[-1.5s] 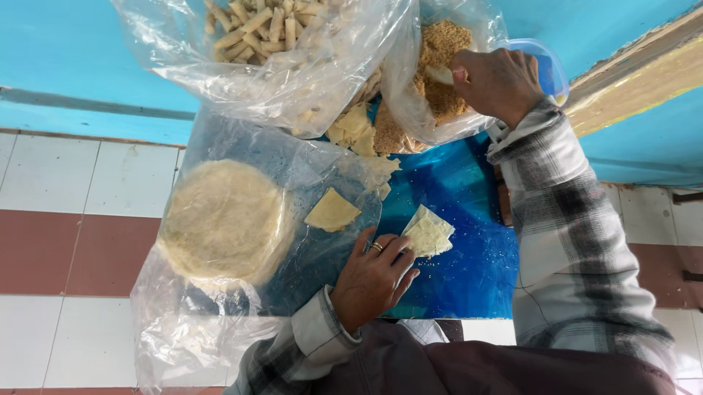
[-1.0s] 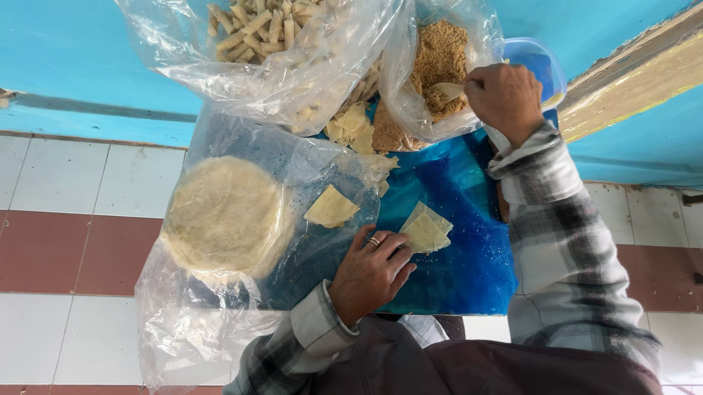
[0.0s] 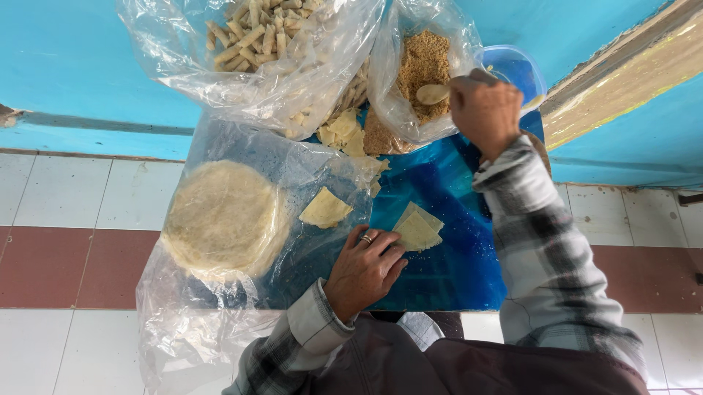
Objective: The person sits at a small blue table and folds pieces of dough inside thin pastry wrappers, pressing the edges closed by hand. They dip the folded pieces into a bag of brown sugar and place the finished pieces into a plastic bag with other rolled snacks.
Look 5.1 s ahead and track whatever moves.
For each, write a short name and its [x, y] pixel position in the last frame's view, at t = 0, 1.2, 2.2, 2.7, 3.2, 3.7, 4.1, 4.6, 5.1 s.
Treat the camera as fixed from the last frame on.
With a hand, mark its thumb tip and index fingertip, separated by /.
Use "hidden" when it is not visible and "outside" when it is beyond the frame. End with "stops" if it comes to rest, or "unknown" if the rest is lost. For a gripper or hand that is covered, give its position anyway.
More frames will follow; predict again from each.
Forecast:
small translucent plastic spoon: [444, 92] [441, 229] [437, 232] [462, 202] [443, 100] [443, 108] stops
left hand: [406, 264]/[403, 253] [420, 247]/[424, 212] [412, 249]/[414, 231] [420, 248]/[424, 234] [392, 243]/[390, 238] [410, 244]/[402, 246] [401, 248]/[391, 246] [399, 243]/[391, 245] [417, 249]/[413, 242]
right hand: [458, 84]/[453, 88] [459, 237]/[454, 226] [467, 239]/[455, 228] [488, 209]/[482, 195] [464, 88]/[464, 74] [452, 224]/[455, 221] [439, 246]/[447, 242] stops

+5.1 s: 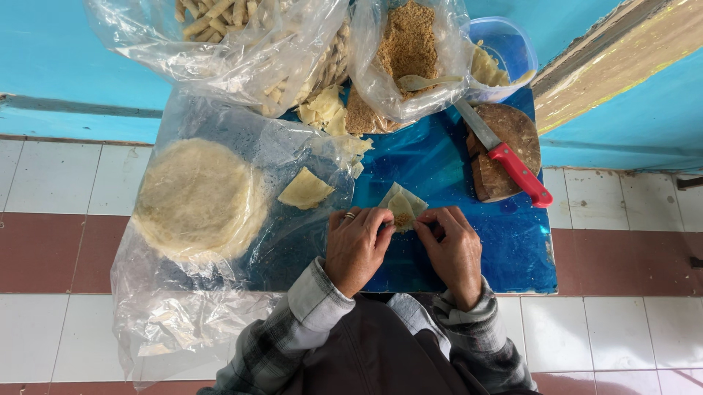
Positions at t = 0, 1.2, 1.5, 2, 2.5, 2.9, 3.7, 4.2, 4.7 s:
thin pastry wrapper piece: [402, 207] [397, 199] [400, 199] [398, 198] [399, 195] [396, 195] [396, 193] [397, 188] [392, 170]
left hand: [393, 229]/[388, 221] [388, 216]/[387, 211] [392, 208]/[384, 200] [391, 217]/[387, 213] [386, 210]/[386, 204] [384, 213]/[388, 206] [384, 208]/[386, 201] [386, 199]/[387, 189] [387, 183]/[384, 174]
right hand: [416, 225]/[422, 218] [398, 214]/[400, 209] [401, 216]/[398, 210] [398, 212]/[399, 204] [399, 218]/[400, 211] [399, 211]/[404, 203] [401, 208]/[400, 201] [401, 200]/[397, 187] [431, 191]/[432, 170]

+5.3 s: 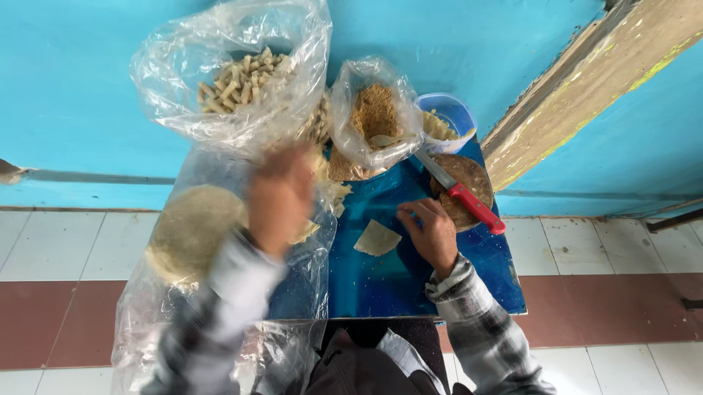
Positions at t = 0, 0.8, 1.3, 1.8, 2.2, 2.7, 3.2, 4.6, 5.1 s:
small translucent plastic spoon: [390, 140] [390, 140] [386, 140] [383, 137] [405, 138] [400, 238] [392, 244] [398, 129] [387, 132]
left hand: [308, 167]/[304, 148] [365, 241]/[357, 234] [357, 247]/[351, 231] [352, 244]/[347, 224] [356, 243]/[350, 228] [356, 245]/[351, 241] [372, 244]/[366, 220] [348, 245]/[342, 240] [344, 244]/[338, 241]
right hand: [399, 215]/[400, 206] [389, 238]/[394, 227] [384, 138]/[391, 129] [380, 121]/[383, 128] [408, 129]/[410, 130] [405, 229]/[404, 225] [396, 238]/[397, 232] [400, 129]/[402, 125] [378, 246]/[387, 240]

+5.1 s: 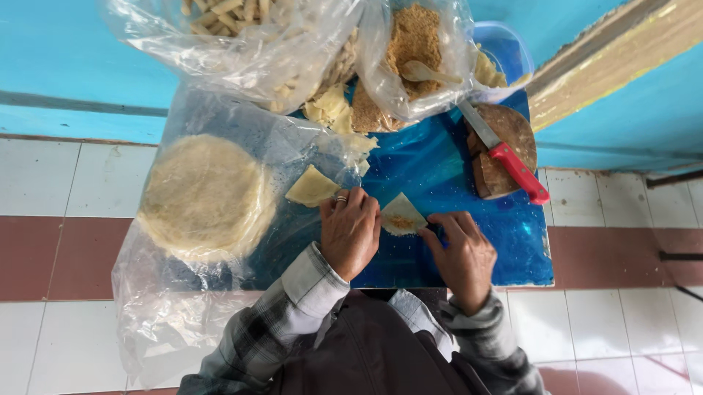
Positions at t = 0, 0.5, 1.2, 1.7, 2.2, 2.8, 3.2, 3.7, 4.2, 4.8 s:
thin pastry wrapper piece: [402, 216] [403, 214] [400, 208] [401, 207] [400, 206] [401, 206] [402, 201] [405, 193] [404, 189] hidden
left hand: [378, 218]/[373, 215] [390, 220]/[388, 208] [395, 225]/[401, 217] [400, 210]/[394, 203] [400, 220]/[401, 216] [401, 219]/[400, 212] [402, 208]/[400, 202] [403, 199]/[403, 191] [401, 192]/[400, 188] [270, 94]/[260, 58]
right hand: [422, 225]/[432, 218] [421, 223]/[430, 213] [410, 234]/[410, 219] [411, 222]/[412, 213] [409, 216]/[412, 206] [409, 213]/[416, 205] [416, 215]/[418, 208] [421, 201]/[416, 195] [419, 196]/[416, 179] [331, 217]/[327, 195]

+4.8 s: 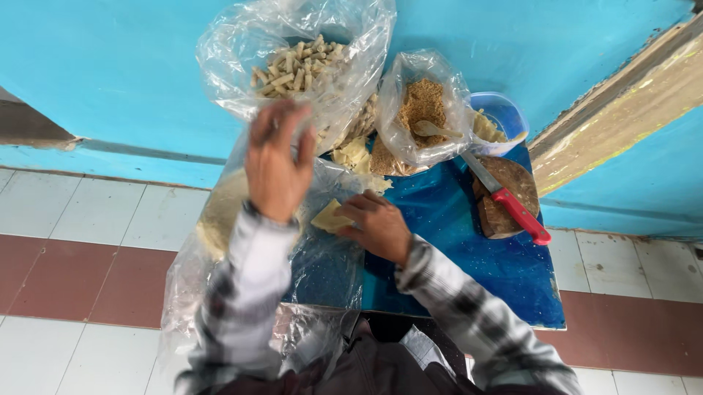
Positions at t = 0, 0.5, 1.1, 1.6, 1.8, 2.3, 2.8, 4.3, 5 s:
small stack of cut pastry wrappers: [331, 217] [342, 219] [356, 270] [358, 298] [359, 302] [338, 305] [340, 301] [334, 302] [355, 276]
left hand: [306, 129]/[302, 106] [340, 225]/[339, 204] [349, 266]/[351, 245] [348, 292]/[364, 266] [352, 292]/[356, 284] [330, 286]/[338, 287] [329, 285]/[337, 284] [324, 281]/[333, 280] [345, 261]/[355, 252]
right hand: [344, 230]/[343, 212] [359, 248]/[359, 220] [410, 282]/[452, 239] [386, 321]/[373, 273] [388, 276]/[384, 227] [374, 254]/[384, 208] [385, 229]/[404, 188] [424, 224]/[418, 219] [424, 164]/[412, 155]

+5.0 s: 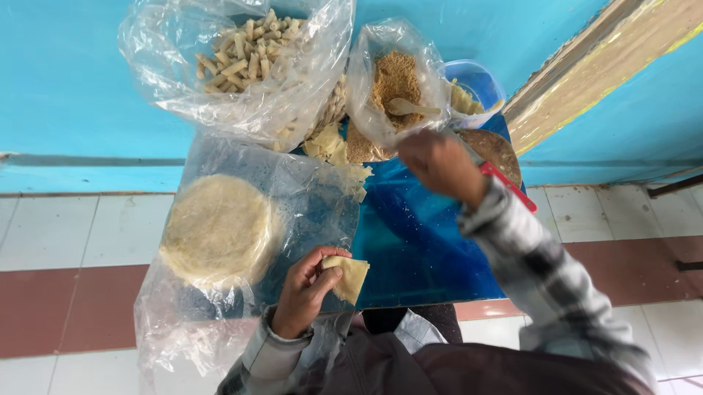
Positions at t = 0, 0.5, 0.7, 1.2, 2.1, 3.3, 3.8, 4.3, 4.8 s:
small stack of cut pastry wrappers: [347, 276] [344, 277] [344, 279] [340, 278] [375, 206] [395, 166] [400, 167] [397, 170] [381, 169]
thin pastry wrapper piece: hidden hidden hidden hidden hidden hidden hidden [405, 174] [433, 165]
left hand: [337, 270]/[346, 257] [334, 270]/[343, 258] [334, 273]/[344, 260] [330, 272]/[341, 260] [360, 212]/[369, 190] [390, 178]/[391, 142] [391, 181]/[390, 141] [394, 186]/[385, 137] [373, 171]/[370, 143]
right hand: [409, 151]/[394, 143] [445, 224]/[413, 208] [426, 251]/[424, 219] [394, 260]/[398, 214] [390, 218]/[392, 196] [398, 193]/[404, 175] [402, 187]/[408, 169] [409, 178]/[410, 170] [448, 158]/[441, 157]

